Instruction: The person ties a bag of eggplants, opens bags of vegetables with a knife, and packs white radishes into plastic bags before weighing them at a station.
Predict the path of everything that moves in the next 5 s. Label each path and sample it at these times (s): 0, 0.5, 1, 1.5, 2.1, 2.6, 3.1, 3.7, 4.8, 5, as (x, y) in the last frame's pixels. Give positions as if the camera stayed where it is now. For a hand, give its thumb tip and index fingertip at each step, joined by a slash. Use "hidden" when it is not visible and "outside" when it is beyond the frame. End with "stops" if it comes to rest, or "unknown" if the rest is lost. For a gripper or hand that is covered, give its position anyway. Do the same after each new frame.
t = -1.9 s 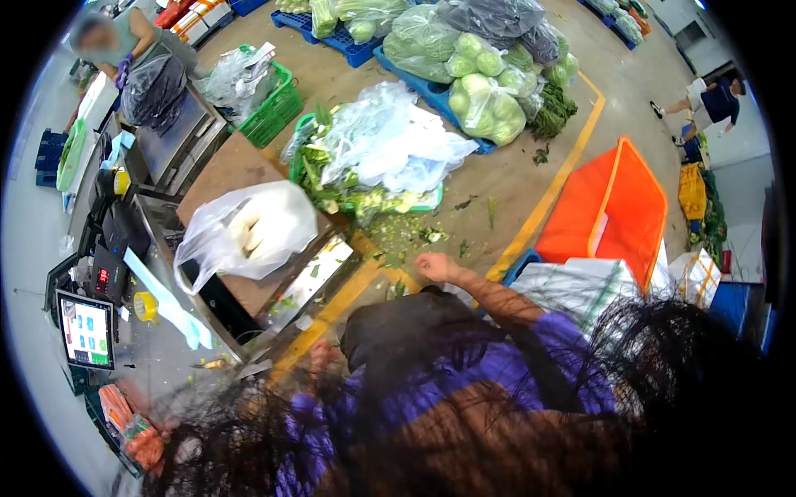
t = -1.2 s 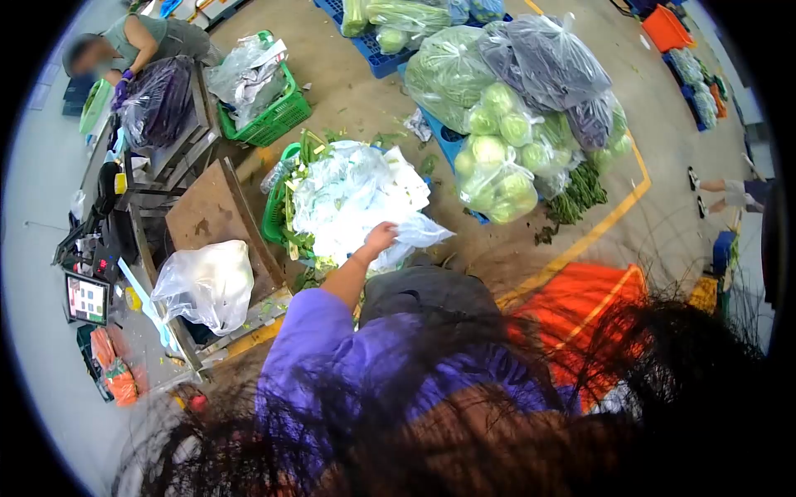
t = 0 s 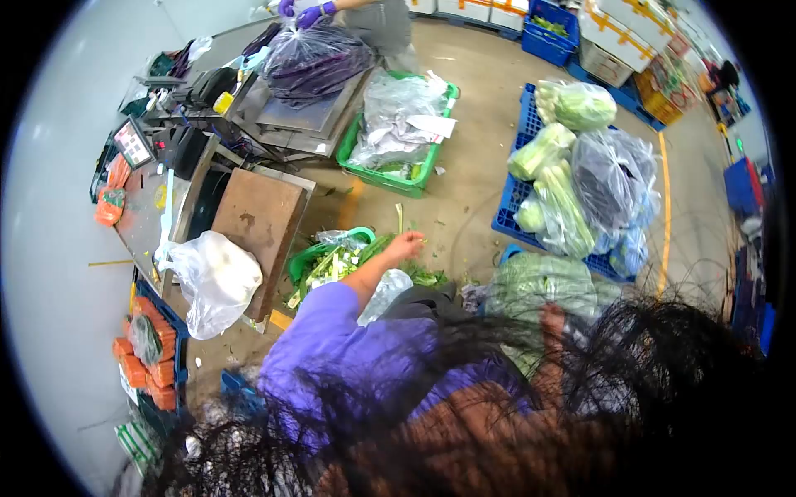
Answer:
left hand: (421, 246)/(421, 241) (367, 205)/(366, 204) (330, 105)/(329, 106) (295, 24)/(284, 23) (284, 28)/(290, 30) (279, 40)/(285, 41) (294, 19)/(298, 24) (294, 21)/(296, 20) (298, 18)/(300, 21) (296, 22)/(297, 26)
right hand: (543, 308)/(543, 304) (509, 217)/(508, 216) (419, 81)/(418, 82) (325, 29)/(327, 26) (288, 21)/(293, 12) (289, 19)/(292, 24) (298, 27)/(299, 29) (296, 15)/(298, 19) (300, 16)/(304, 15) (305, 23)/(308, 23)

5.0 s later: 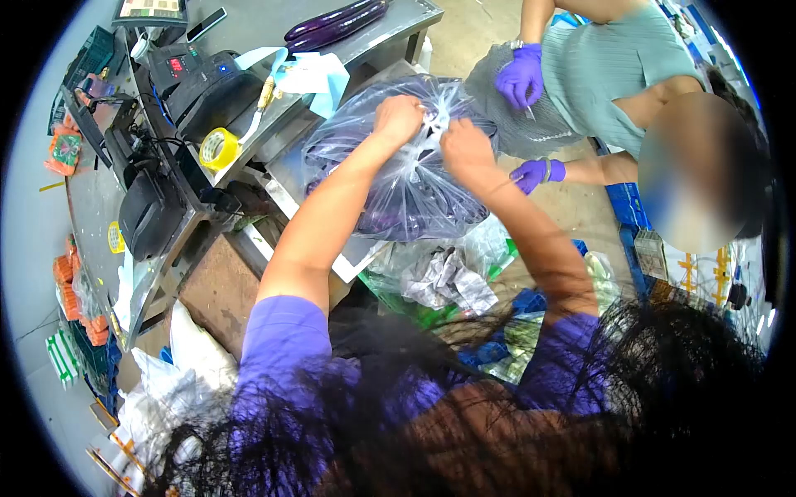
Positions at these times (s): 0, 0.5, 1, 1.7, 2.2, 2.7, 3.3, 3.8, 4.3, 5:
left hand: (426, 111)/(421, 111) (434, 106)/(431, 106) (427, 108)/(423, 111) (442, 110)/(438, 112) (428, 103)/(430, 105) (459, 125)/(455, 121) (443, 127)/(438, 123) (445, 131)/(449, 126) (444, 127)/(447, 130) (428, 118)/(435, 116)
right hand: (447, 145)/(450, 145) (457, 132)/(449, 133) (456, 146)/(444, 159) (447, 128)/(441, 126) (457, 123)/(452, 116) (443, 127)/(435, 130) (450, 142)/(444, 135) (436, 156)/(454, 139) (444, 140)/(451, 142) (446, 139)/(444, 138)

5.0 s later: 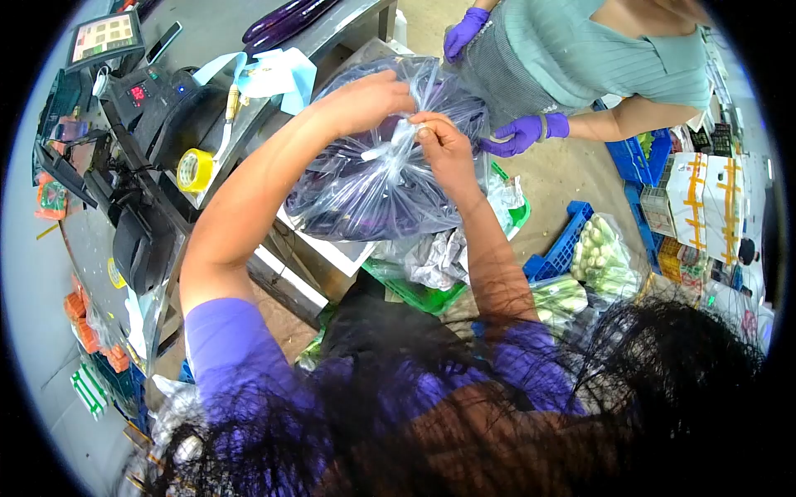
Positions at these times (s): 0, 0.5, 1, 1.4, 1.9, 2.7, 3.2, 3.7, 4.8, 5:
left hand: (398, 112)/(406, 108) (404, 119)/(412, 117) (356, 95)/(366, 69) (267, 285)/(256, 273) (361, 358)/(356, 349) (360, 422)/(353, 417) (410, 441)/(407, 438) (418, 476)/(417, 471) outside/(357, 496) outside
right hand: (421, 134)/(419, 133) (416, 157)/(415, 157) (406, 222)/(404, 216) (470, 300)/(467, 295) (472, 358)/(469, 354) (425, 387)/(422, 383) (428, 413)/(426, 408) (408, 483)/(407, 478) (290, 450)/(290, 445) (248, 463)/(249, 459)

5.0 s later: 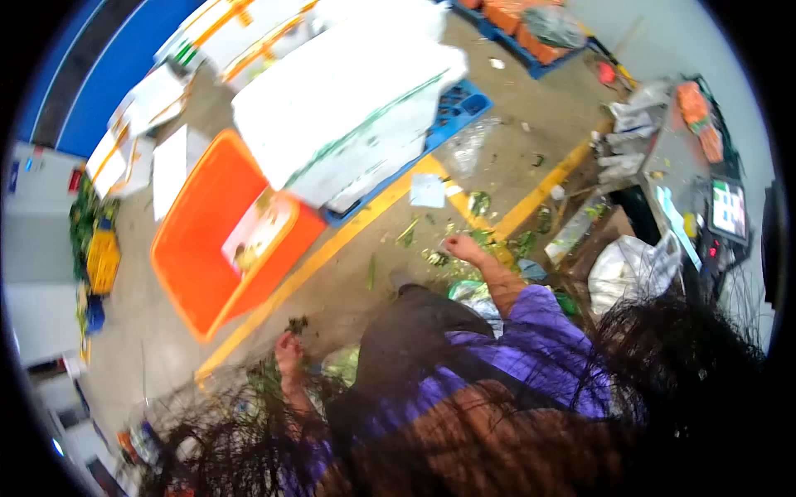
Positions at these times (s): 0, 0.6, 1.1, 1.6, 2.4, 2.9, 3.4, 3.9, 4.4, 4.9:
curved knife with wooden handle: hidden (657, 175) (657, 175) (661, 173) (583, 25) outside outside outside outside outside
large white sack of radishes: (477, 130) (477, 130) (477, 130) (477, 130) (477, 130) (477, 130) (477, 130) (387, 57) (386, 45) (432, 33)
left hand: (298, 339)/(294, 334) (405, 69)/(405, 57) (483, 52)/(475, 42) (527, 54)/(522, 54) (505, 88)/(501, 91) (460, 80)/(457, 84) (378, 45)/(372, 55) (357, 46)/(353, 56) (362, 37)/(362, 48) (437, 25)/(440, 34)
right hand: (447, 246)/(448, 247) (534, 239)/(532, 246) (644, 181)/(644, 185) (655, 174)/(661, 179) (580, 30)/(578, 30) outside outside/(411, 2) (408, 4)/(407, 7) (409, 0)/(408, 3) outside

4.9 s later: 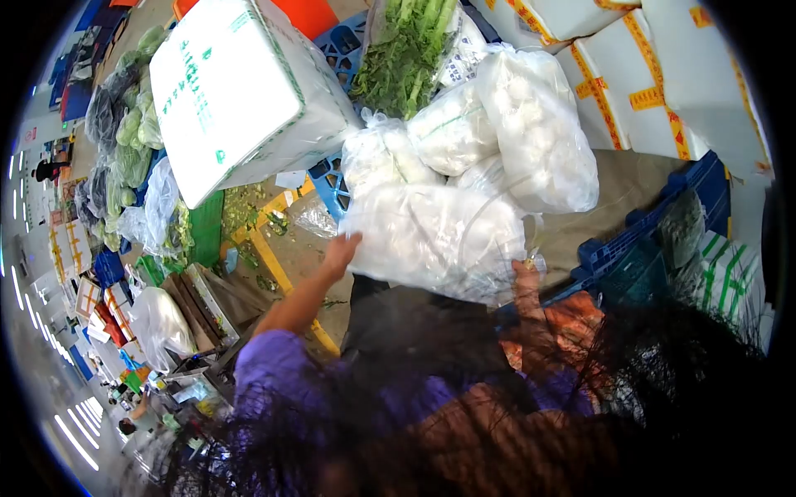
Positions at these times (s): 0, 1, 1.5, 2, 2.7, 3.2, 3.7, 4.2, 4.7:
curved knife with wooden handle: (534, 255) (492, 137) (390, 179) (403, 171) (444, 159) (436, 167) (493, 147) (461, 161) (396, 203)
large white sack of radishes: (433, 242) (403, 181) (387, 186) (386, 191) (399, 184) (400, 192) (401, 194) (398, 200) (387, 200)
left hand: (360, 237)/(357, 237) (343, 210)/(338, 211) (360, 213)/(326, 200) (362, 214)/(329, 201) (400, 198)/(381, 184) (426, 192)/(422, 192) (434, 208)/(432, 207) (423, 225)/(420, 226) (421, 234)/(423, 230)
right hand: (512, 260)/(512, 258) (485, 150)/(489, 153) (402, 181)/(403, 175) (412, 171)/(414, 169) (461, 153)/(461, 151) (451, 161)/(451, 158) (500, 143)/(499, 141) (473, 174)/(474, 165) (391, 205)/(400, 207)

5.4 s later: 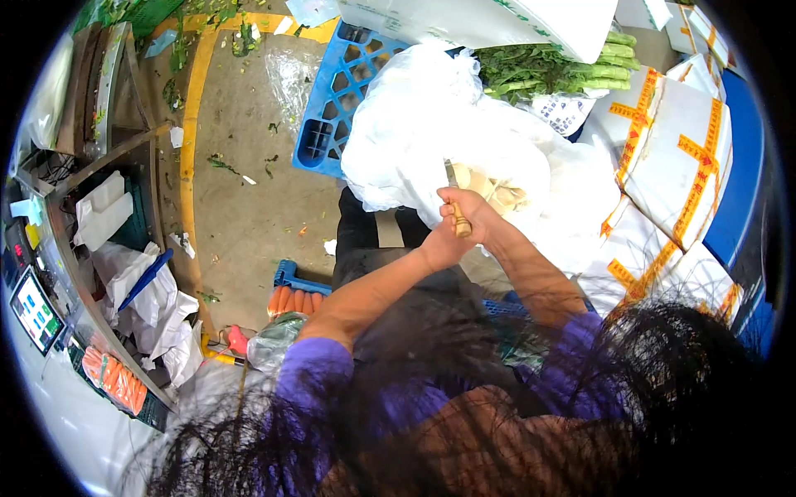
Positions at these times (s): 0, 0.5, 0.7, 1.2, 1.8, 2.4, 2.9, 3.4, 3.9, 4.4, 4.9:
curved knife with wooden handle: (454, 191) (424, 197) (407, 188) (414, 200) (183, 290) (87, 338) (62, 317) (52, 318) hidden hidden hidden
large white sack of radishes: (448, 169) (444, 167) (449, 163) (448, 170) (415, 167) stops
left hand: (466, 237)/(473, 229) (464, 248)/(471, 239) (469, 247)/(474, 239) (434, 263)/(443, 254) (403, 287)/(410, 265) (112, 317)/(117, 312) (71, 305)/(78, 307) (30, 283)/(31, 280) unknown
right hand: (438, 186)/(441, 193) (406, 181)/(410, 192) (389, 173)/(394, 183) (391, 189)/(397, 194) (425, 229)/(428, 212) (273, 300)/(270, 277) (79, 250)/(78, 233) unknown

